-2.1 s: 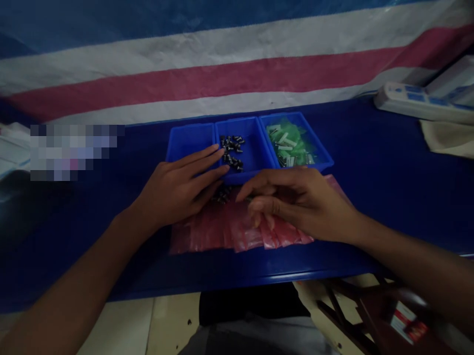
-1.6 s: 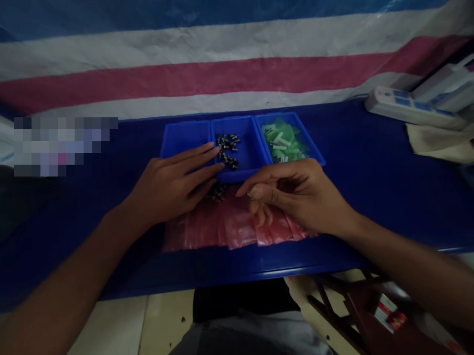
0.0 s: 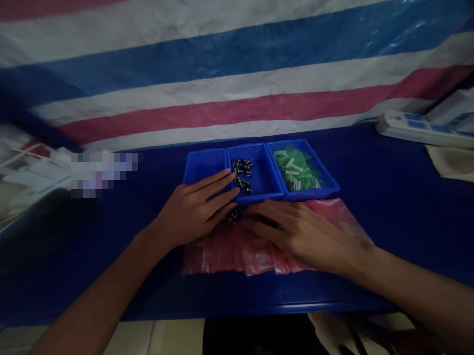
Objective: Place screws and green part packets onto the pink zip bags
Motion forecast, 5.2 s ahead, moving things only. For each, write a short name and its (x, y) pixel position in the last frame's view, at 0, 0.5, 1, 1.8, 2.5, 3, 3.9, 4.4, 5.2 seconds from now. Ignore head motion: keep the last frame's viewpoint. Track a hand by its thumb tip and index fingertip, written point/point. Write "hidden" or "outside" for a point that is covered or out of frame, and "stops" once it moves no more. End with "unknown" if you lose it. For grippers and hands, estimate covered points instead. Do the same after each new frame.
small black screw: hidden hidden hidden hidden hidden (268, 237) (271, 226) hidden hidden

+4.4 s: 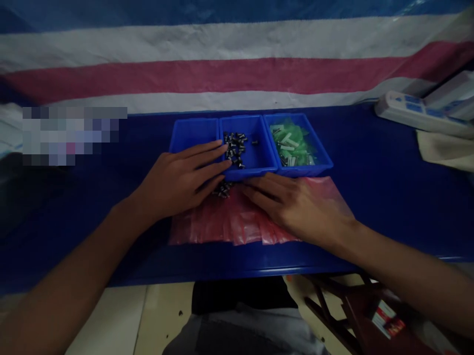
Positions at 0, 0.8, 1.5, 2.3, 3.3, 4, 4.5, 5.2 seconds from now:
right hand: (258, 196)/(242, 194) (249, 199)/(241, 203) (274, 151)/(263, 141) (234, 194)/(229, 198) (242, 184)/(236, 185) (253, 181)/(232, 173) (236, 204)/(230, 204) (237, 193)/(235, 188)

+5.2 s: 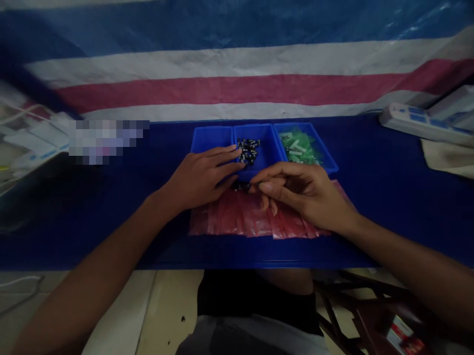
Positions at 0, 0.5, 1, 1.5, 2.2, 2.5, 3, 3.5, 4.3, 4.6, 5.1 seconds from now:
small black screw: (251, 185) (261, 191) hidden hidden hidden hidden hidden hidden hidden hidden hidden
small black screw: hidden hidden hidden hidden hidden hidden hidden hidden hidden (261, 202) (263, 161)
right hand: (256, 186)/(252, 184) (256, 198)/(252, 191) (256, 209)/(246, 208) (261, 205)/(263, 209) (263, 175)/(251, 154) (273, 178)/(255, 151) (270, 190)/(251, 195) (262, 193)/(248, 190) (254, 198)/(254, 209) (256, 200)/(248, 202) (270, 168)/(265, 128)

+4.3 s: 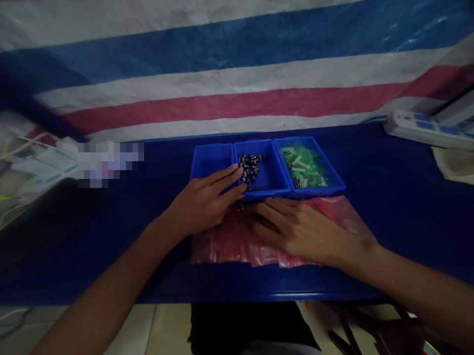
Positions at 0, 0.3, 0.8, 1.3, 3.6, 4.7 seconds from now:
small black screw: hidden (267, 222) (267, 176) stops
left hand: (232, 192)/(245, 186) (242, 198)/(247, 185) (240, 195)/(247, 185) (237, 193)/(248, 183) (185, 327)/(210, 311) (248, 193)/(244, 172)
right hand: (259, 221)/(260, 230) (262, 228)/(254, 229) (275, 193)/(268, 151) (261, 216)/(262, 219) (269, 213)/(260, 216) (261, 215)/(254, 218)

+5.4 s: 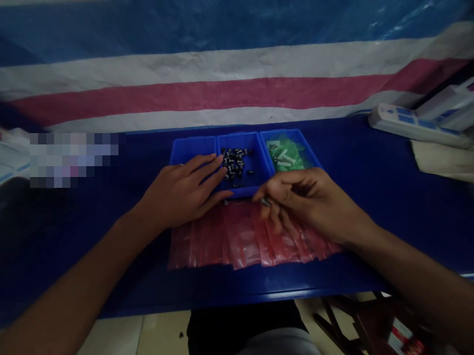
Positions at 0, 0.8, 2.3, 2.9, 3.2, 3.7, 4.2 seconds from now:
small black screw: (265, 202) (245, 182) (245, 182) hidden hidden hidden hidden
left hand: (228, 192)/(228, 173) (228, 193)/(226, 172) (227, 189)/(229, 172) (224, 193)/(226, 180) (224, 195)/(223, 181) (220, 183)/(230, 170) (211, 184)/(223, 176)
right hand: (259, 188)/(256, 204) (279, 210)/(268, 218) (247, 226)/(236, 229) (267, 182)/(246, 172) (273, 189)/(263, 178) (235, 215)/(237, 216) (217, 211)/(225, 212)

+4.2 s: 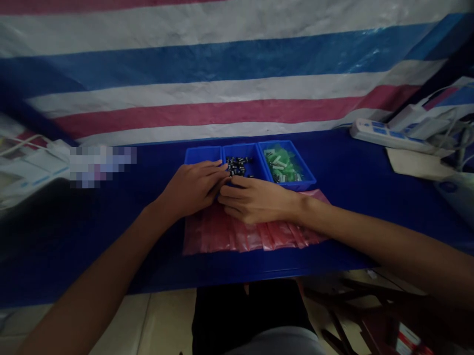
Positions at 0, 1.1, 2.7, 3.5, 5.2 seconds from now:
pink zip bag: (318, 198) (318, 198) (318, 198) (307, 234) (264, 151)
left hand: (220, 182)/(230, 176) (230, 182)/(230, 179) (231, 191)/(231, 178) (327, 275)/(294, 225) (206, 157)/(208, 161)
right hand: (226, 204)/(231, 206) (253, 171)/(254, 192) (307, 205)/(311, 200) (307, 260)/(318, 277) (282, 155)/(287, 161)

